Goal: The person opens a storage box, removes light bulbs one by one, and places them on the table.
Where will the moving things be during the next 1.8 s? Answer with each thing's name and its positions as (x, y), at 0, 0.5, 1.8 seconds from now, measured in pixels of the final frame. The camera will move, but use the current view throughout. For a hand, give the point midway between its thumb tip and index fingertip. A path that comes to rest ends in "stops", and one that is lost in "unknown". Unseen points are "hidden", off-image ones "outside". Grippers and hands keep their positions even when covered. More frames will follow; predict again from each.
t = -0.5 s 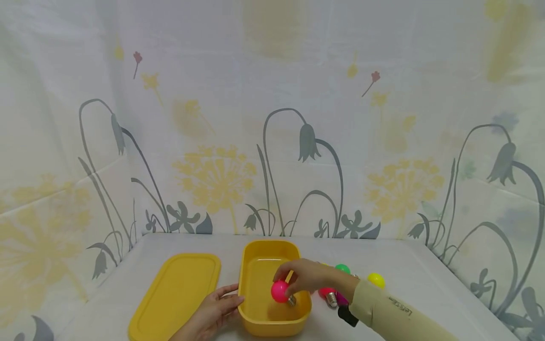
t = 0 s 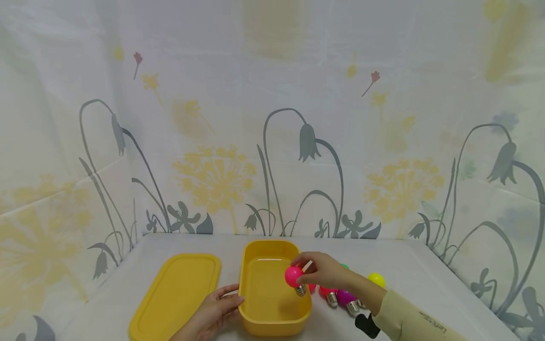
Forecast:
pink light bulb: (295, 278) (314, 279) (322, 299)
right hand: (295, 273) (312, 272) (321, 291)

